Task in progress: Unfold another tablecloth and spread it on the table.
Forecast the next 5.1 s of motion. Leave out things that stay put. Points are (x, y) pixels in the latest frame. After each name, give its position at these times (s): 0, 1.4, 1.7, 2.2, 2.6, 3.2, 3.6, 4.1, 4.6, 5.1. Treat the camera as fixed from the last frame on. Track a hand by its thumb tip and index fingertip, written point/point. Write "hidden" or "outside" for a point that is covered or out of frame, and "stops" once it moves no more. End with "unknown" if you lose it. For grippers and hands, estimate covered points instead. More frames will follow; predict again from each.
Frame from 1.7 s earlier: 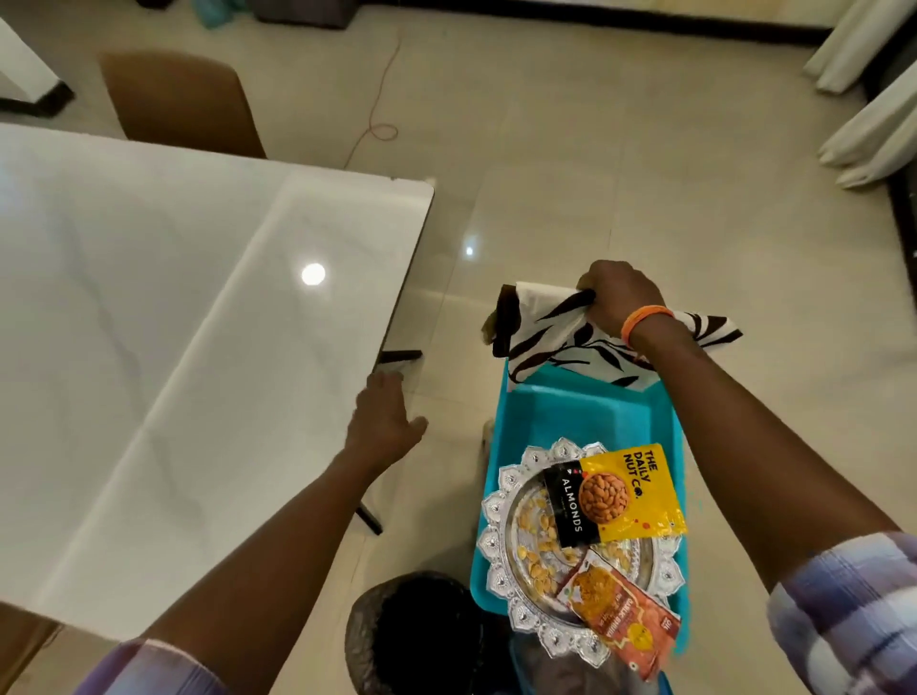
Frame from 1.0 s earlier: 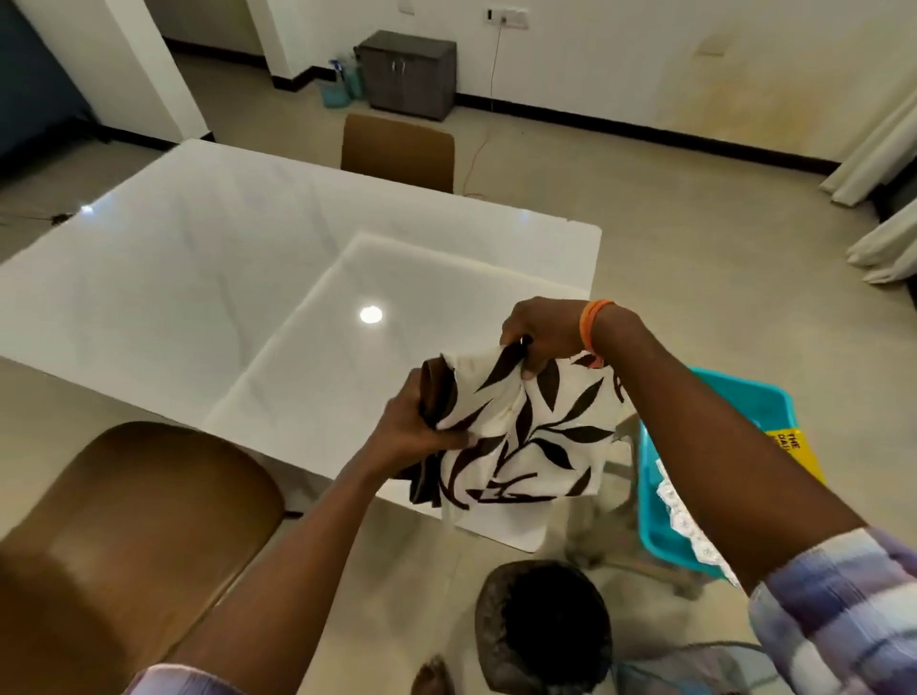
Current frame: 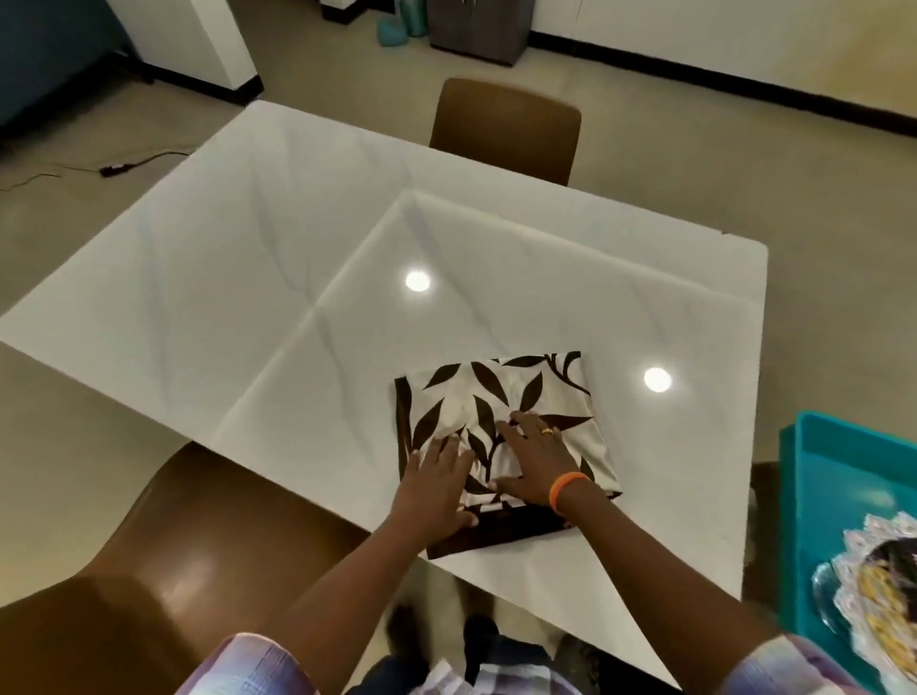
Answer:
brown and cream leaf-patterned tablecloth: (502, 441) (467, 400) (487, 414) (483, 407) (480, 406) (479, 393) (474, 394) (478, 394) (472, 391) (472, 402)
left hand: (475, 516)/(469, 449) (375, 423)/(375, 383) (371, 406)/(375, 392) (384, 348)/(353, 310) (421, 372)/(429, 354) (471, 350)/(455, 362) (452, 378)/(448, 394) (457, 372)/(442, 380) (458, 357)/(459, 330) (469, 355)/(481, 352)
right hand: (489, 482)/(501, 417) (593, 391)/(597, 388) (641, 417)/(646, 422) (498, 394)/(503, 374) (613, 365)/(636, 356) (525, 372)/(532, 371) (502, 382)/(501, 384) (447, 414)/(458, 407) (499, 403)/(496, 395) (524, 428)/(515, 416)

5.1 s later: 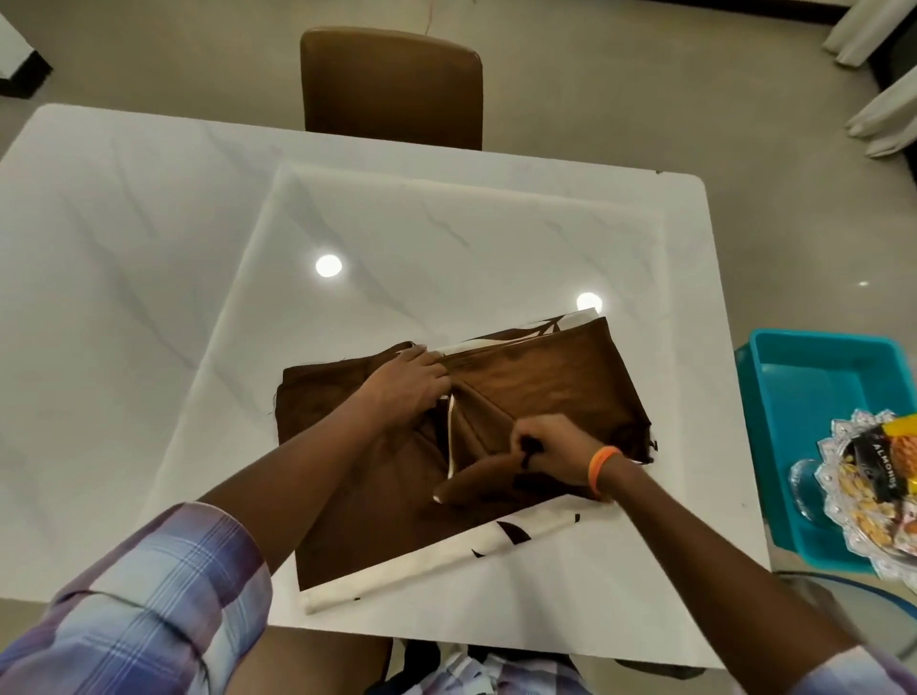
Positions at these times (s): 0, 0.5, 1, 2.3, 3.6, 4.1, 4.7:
brown and cream leaf-patterned tablecloth: (461, 451) (461, 465) (465, 480) (417, 449) (417, 453) (398, 454) (349, 452)
left hand: (441, 396)/(452, 385) (579, 455)/(577, 447) (460, 415)/(433, 345) (431, 466)/(376, 408) (253, 460)/(210, 446) (192, 432)/(175, 440) (235, 443)/(175, 416)
right hand: (528, 465)/(517, 457) (656, 415)/(615, 436) (573, 458)/(583, 460) (592, 480)/(622, 447) (363, 459)/(391, 406) (365, 458)/(386, 409) (391, 416)/(431, 371)

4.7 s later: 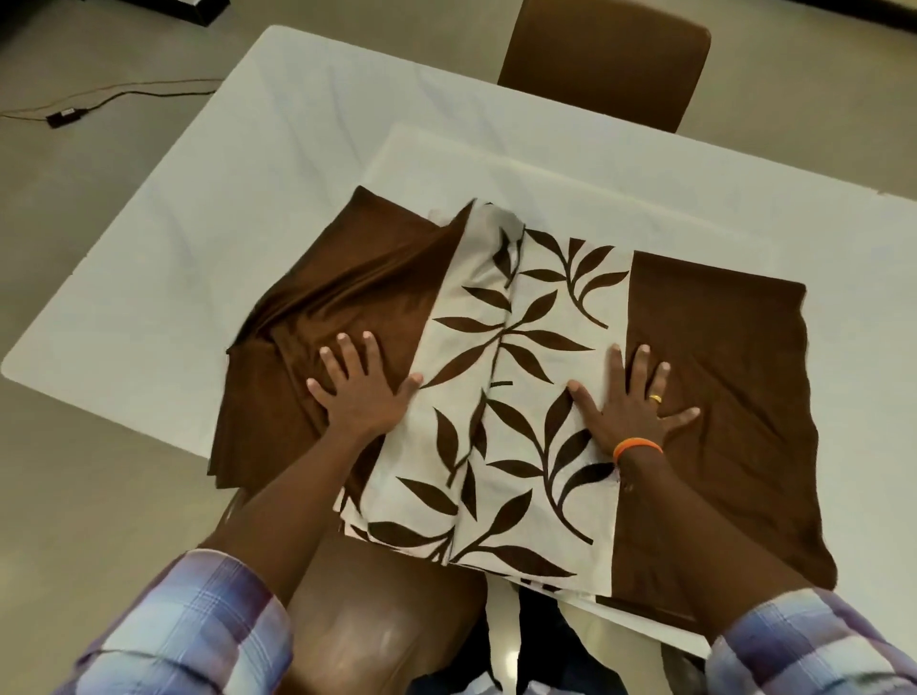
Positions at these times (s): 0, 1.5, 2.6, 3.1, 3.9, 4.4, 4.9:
brown and cream leaf-patterned tablecloth: (523, 408) (533, 375) (544, 397) (565, 387) (576, 377) (564, 372) (568, 399)
left hand: (420, 373)/(365, 335) (501, 425)/(490, 394) (595, 526)/(614, 490) (639, 549)/(610, 455) (588, 421)/(526, 384) (517, 452)/(460, 349) (514, 403)/(470, 355)
right hand: (574, 383)/(616, 349) (592, 409)/(619, 372) (656, 439)/(658, 454) (620, 385)/(656, 408) (663, 387)/(671, 343) (783, 459)/(777, 354) (711, 400)/(698, 380)

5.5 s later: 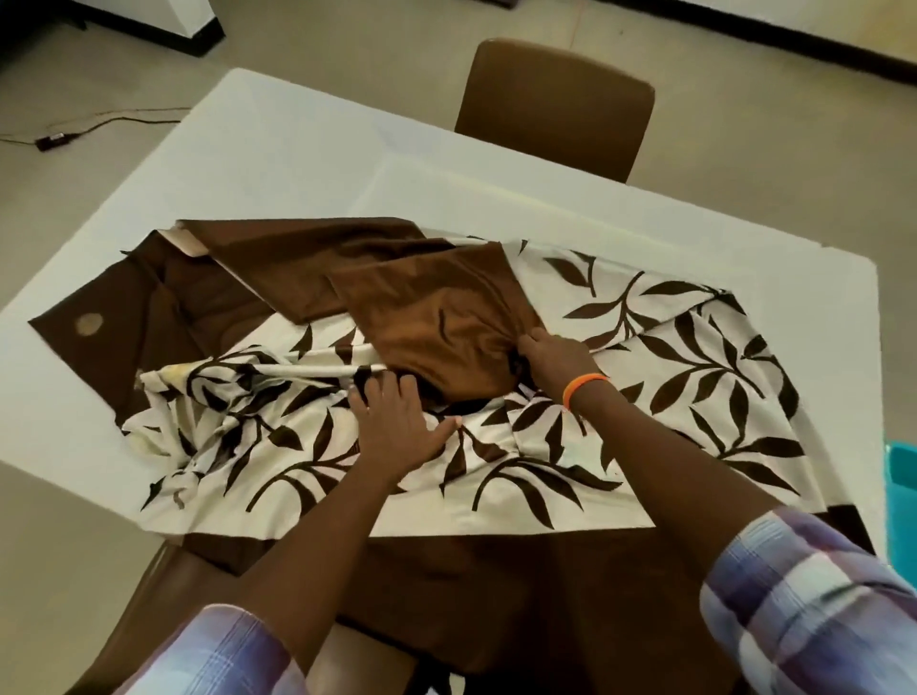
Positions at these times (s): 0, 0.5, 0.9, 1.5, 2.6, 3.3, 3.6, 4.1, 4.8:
brown and cream leaf-patterned tablecloth: (458, 430) (496, 403) (513, 411) (528, 479) (511, 431) (492, 429) (469, 437) (461, 471) (480, 489)
left hand: (461, 418)/(409, 386) (478, 427)/(445, 341) (485, 435)/(448, 350) (464, 468)/(457, 384) (417, 490)/(380, 380) (237, 438)/(214, 428) (225, 441)/(235, 443) (302, 468)/(302, 433) (405, 541)/(396, 459)
right hand: (532, 361)/(525, 346) (757, 217)/(768, 245) (621, 378)/(655, 346) (689, 482)/(736, 473) (569, 246)/(580, 202) (375, 440)/(388, 407) (318, 448)/(336, 441) (385, 403)/(397, 407) (495, 576)/(555, 464)

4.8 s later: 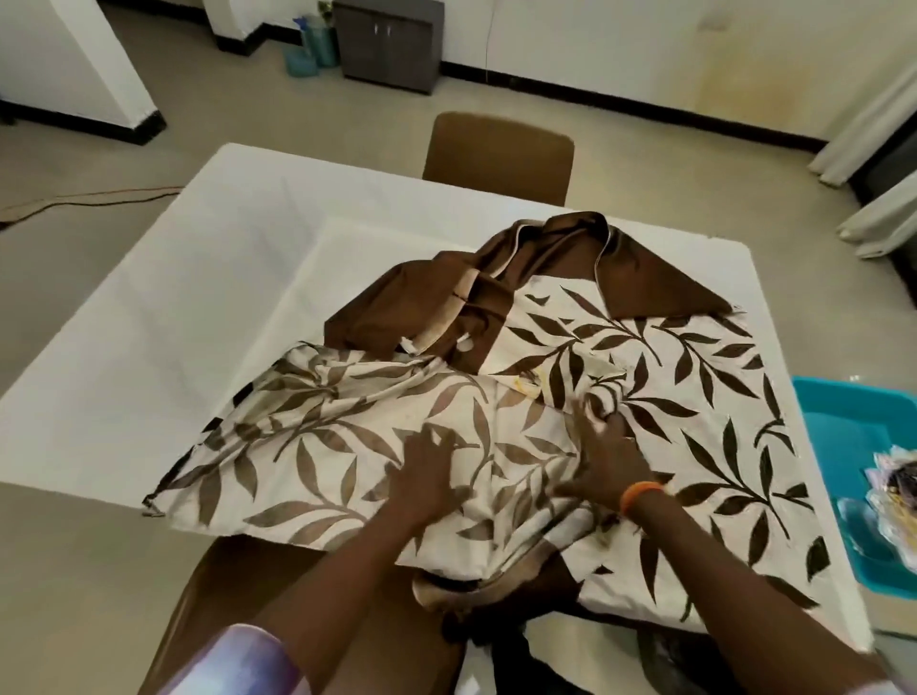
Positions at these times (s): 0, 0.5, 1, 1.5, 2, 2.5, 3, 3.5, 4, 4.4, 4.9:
brown and cream leaf-patterned tablecloth: (523, 430) (535, 443) (541, 428) (558, 427) (557, 429) (558, 437) (548, 429) (549, 426) (516, 406) (461, 415) (526, 413)
left hand: (470, 486)/(446, 426) (456, 513)/(449, 414) (524, 439)/(501, 365) (495, 427)/(450, 363) (534, 408)/(538, 409) (555, 417)/(539, 376) (492, 392)/(490, 387) (555, 416)/(537, 404) (508, 306)/(523, 310) (489, 275)/(516, 273) (448, 255)/(456, 246)
right hand: (550, 492)/(576, 399) (750, 412)/(757, 409) (607, 413)/(612, 368) (784, 334)/(796, 328) (683, 413)/(679, 403) (722, 378)/(733, 360) (809, 361)/(804, 367) (804, 327)/(793, 335) (578, 355)/(590, 331) (532, 507)/(550, 453) (731, 289)/(724, 277)

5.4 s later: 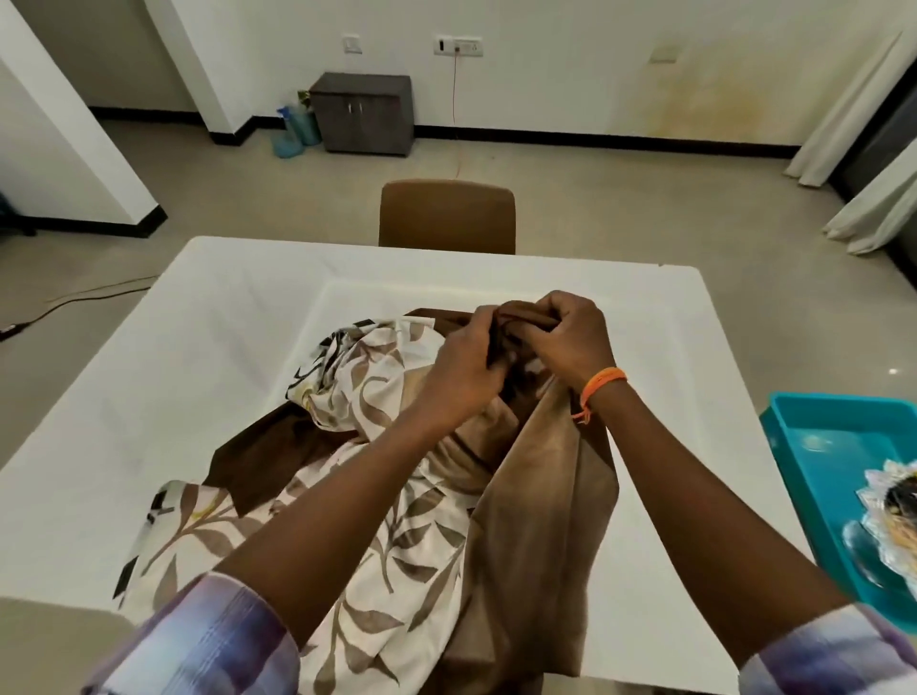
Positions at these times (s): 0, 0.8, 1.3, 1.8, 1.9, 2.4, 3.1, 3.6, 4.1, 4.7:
brown and cream leaf-patterned tablecloth: (415, 502) (460, 470) (563, 451) (510, 466) (512, 455) (564, 343) (557, 374) (567, 412) (589, 476) (607, 498)
left hand: (514, 357)/(508, 315) (343, 222)/(357, 216) (322, 285)/(332, 274) (488, 469)/(495, 399) (508, 465)/(522, 386) (497, 268)/(501, 263) (529, 460)/(531, 430) (507, 515)/(528, 496) (494, 653)/(531, 604) (570, 676)/(559, 631)
right hand: (510, 322)/(529, 325) (655, 345)/(670, 345) (743, 353)/(756, 360) (626, 533)/(677, 488) (629, 511)/(667, 477) (728, 254)/(725, 248) (747, 500)/(739, 479) outside/(815, 664) outside (708, 609)/(718, 573)

